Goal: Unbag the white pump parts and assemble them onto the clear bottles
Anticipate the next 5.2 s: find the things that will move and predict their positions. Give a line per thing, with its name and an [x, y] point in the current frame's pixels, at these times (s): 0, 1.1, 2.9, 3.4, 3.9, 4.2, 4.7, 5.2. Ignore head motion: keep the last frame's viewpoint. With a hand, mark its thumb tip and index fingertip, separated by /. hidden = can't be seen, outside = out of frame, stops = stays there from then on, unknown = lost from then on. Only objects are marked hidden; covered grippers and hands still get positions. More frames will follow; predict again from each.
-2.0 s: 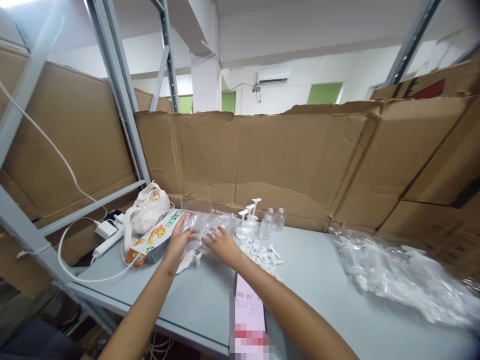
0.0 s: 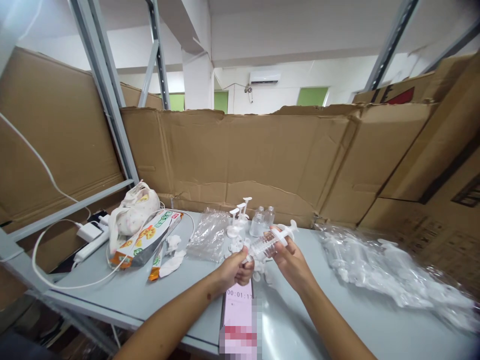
clear graduated bottle: [262, 247] [260, 243] [244, 241] [227, 228] [227, 231] [228, 231] [245, 242] [286, 225]
white pump plunger: [283, 235] [282, 236] hidden [247, 211] [246, 215] stops
left hand: [247, 244]/[246, 268] [247, 248]/[243, 242] [247, 252]/[240, 237] [231, 233]/[223, 224] [232, 234]/[224, 224] [233, 236]/[226, 224] [244, 244]/[234, 226] [238, 242]/[239, 233]

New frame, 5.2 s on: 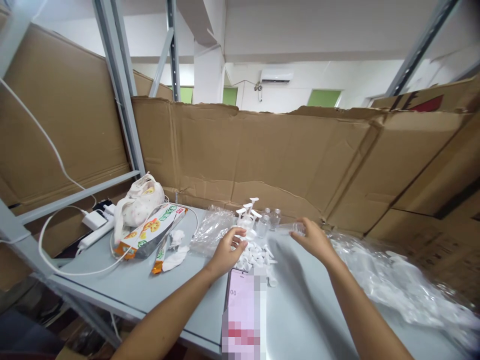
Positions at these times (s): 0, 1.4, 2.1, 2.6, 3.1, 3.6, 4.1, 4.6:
clear plastic bag: hidden [347, 261] [288, 216] [237, 237] [244, 237] [271, 232] [274, 232] [282, 233]
clear graduated bottle: hidden hidden [299, 220] [244, 250] [251, 244] [281, 239] [286, 240] [292, 239]
left hand: [245, 243]/[246, 233] [246, 244]/[250, 242] [258, 267]/[263, 242] [234, 230]/[240, 222] [231, 225]/[234, 222] [237, 235]/[235, 225] [239, 233]/[236, 234] [244, 245]/[249, 240]
right hand: [293, 232]/[296, 222] [337, 246]/[349, 250] [314, 245]/[307, 223] [270, 246]/[276, 222] [270, 252]/[263, 242] [297, 239]/[296, 240] [304, 238]/[303, 240] [309, 238]/[309, 239]

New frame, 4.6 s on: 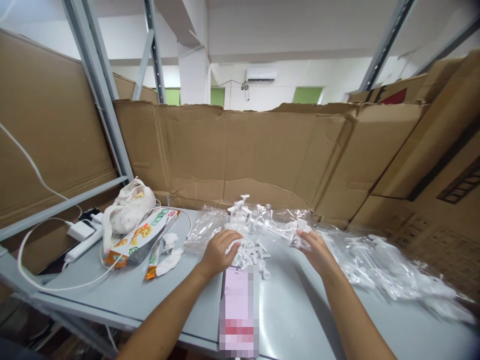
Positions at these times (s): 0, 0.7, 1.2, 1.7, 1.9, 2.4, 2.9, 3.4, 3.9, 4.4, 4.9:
clear plastic bag: [271, 227] [268, 235] [270, 226] [297, 221] [298, 214] [291, 208] [308, 209] [252, 195] [256, 204] [245, 209] [251, 200]
clear graduated bottle: [281, 232] [266, 242] [235, 227] [201, 226] stops
white pump plunger: hidden [238, 241] [216, 227] [185, 234] [186, 237] hidden hidden hidden [190, 243] stops
left hand: [235, 241]/[240, 236] [240, 253]/[245, 234] [216, 231]/[217, 224] [185, 236]/[184, 229] [185, 240]/[187, 233] [192, 255]/[199, 241] [228, 248]/[229, 225] [233, 223]/[232, 224] [236, 251]/[227, 213] [235, 235]/[230, 224] [231, 235]/[227, 218]
right hand: [296, 229]/[296, 230] [292, 237]/[282, 229] [305, 230]/[297, 223] [316, 226]/[308, 218] [314, 221]/[306, 213] [306, 216]/[298, 206] [329, 224]/[314, 207] [311, 232]/[291, 210] [271, 227]/[265, 228] [255, 241]/[254, 231] [263, 237]/[256, 234]

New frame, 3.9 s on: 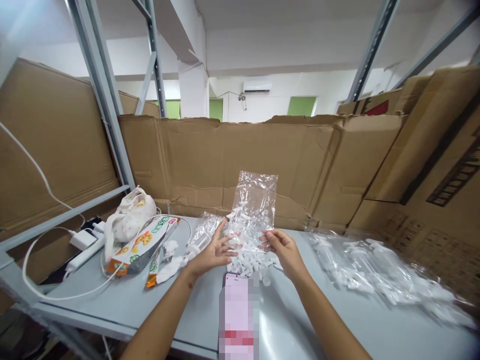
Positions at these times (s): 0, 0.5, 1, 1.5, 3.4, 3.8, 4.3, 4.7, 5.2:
clear plastic bag: [253, 210] [243, 215] [248, 207] [233, 235] [187, 203] [205, 236] [211, 237] [206, 235] [206, 235]
clear graduated bottle: [204, 234] [204, 234] [204, 234] hidden [215, 246] [259, 245] [270, 237] [266, 243] [262, 240]
white pump plunger: [191, 250] [191, 250] [191, 250] hidden [223, 249] [270, 251] [284, 231] [288, 235] [288, 232]
left hand: [235, 256]/[226, 219] [233, 241]/[229, 231] [230, 241]/[226, 225] [221, 223]/[218, 215] [187, 218]/[184, 222] [197, 229]/[192, 226] [221, 227]/[218, 225] [258, 252]/[251, 253] [253, 251]/[249, 252]
right hand: [268, 232]/[263, 233] [253, 246]/[252, 237] [261, 242]/[254, 239] [258, 260]/[247, 258] [217, 253]/[214, 238] [256, 252]/[260, 236] [263, 244]/[271, 230] [274, 236]/[273, 236] [274, 240]/[273, 233]

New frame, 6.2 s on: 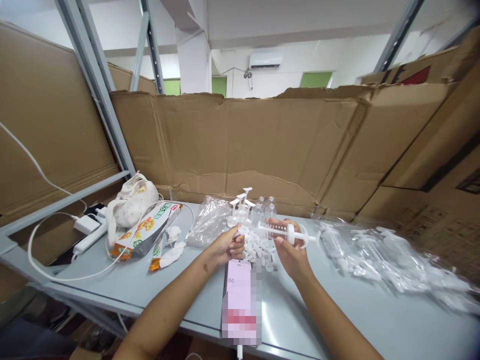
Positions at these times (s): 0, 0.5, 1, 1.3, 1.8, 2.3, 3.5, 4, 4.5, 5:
clear graduated bottle: [275, 230] [273, 230] [262, 241] [260, 243] [246, 232] [238, 223] [291, 219] [280, 213] [284, 212] [284, 210]
white pump plunger: [300, 235] [298, 229] [285, 235] [284, 237] [283, 221] [269, 210] hidden hidden hidden hidden
left hand: [241, 222]/[238, 242] [244, 238]/[242, 229] [261, 254]/[261, 233] [264, 258]/[261, 237] [250, 241]/[247, 221] [240, 232]/[234, 219] [259, 239]/[259, 225] [266, 216]/[266, 211] [268, 215]/[268, 210] [245, 226]/[248, 219]
right hand: [278, 235]/[285, 224] [280, 231]/[283, 222] [282, 229]/[264, 231] [278, 228]/[264, 229] [310, 211]/[289, 212] [263, 214]/[264, 220] [287, 228]/[291, 220] [278, 222]/[285, 211] [279, 222]/[285, 213] [264, 230]/[260, 231]

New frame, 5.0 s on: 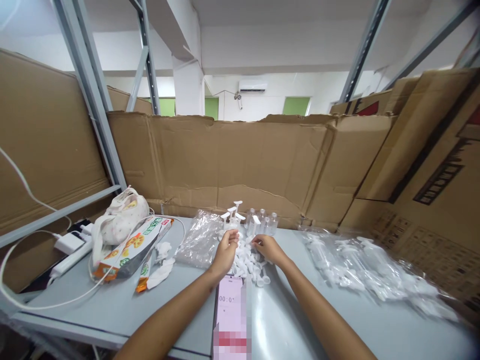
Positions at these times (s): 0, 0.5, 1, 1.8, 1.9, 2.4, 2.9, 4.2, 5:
clear plastic bag: [318, 248] [318, 248] [314, 237] [238, 243] [240, 249] [258, 227] [253, 238] [266, 233] hidden
clear bottle with white pump: hidden hidden [320, 243] [243, 245] [245, 250] [270, 236] [264, 245] [234, 240] [215, 230]
left hand: [235, 240]/[238, 233] [219, 242]/[224, 238] [222, 240]/[223, 235] [228, 245]/[232, 227] [226, 244]/[233, 229] [195, 227]/[197, 223] [217, 230]/[218, 224] [213, 231]/[215, 226] [197, 221]/[199, 216]
right hand: [255, 243]/[251, 244] [297, 237]/[301, 241] [319, 252]/[326, 243] [260, 241]/[264, 224] [260, 243]/[254, 236] [281, 238]/[276, 229] [277, 245]/[271, 232] [295, 233]/[292, 224] unknown

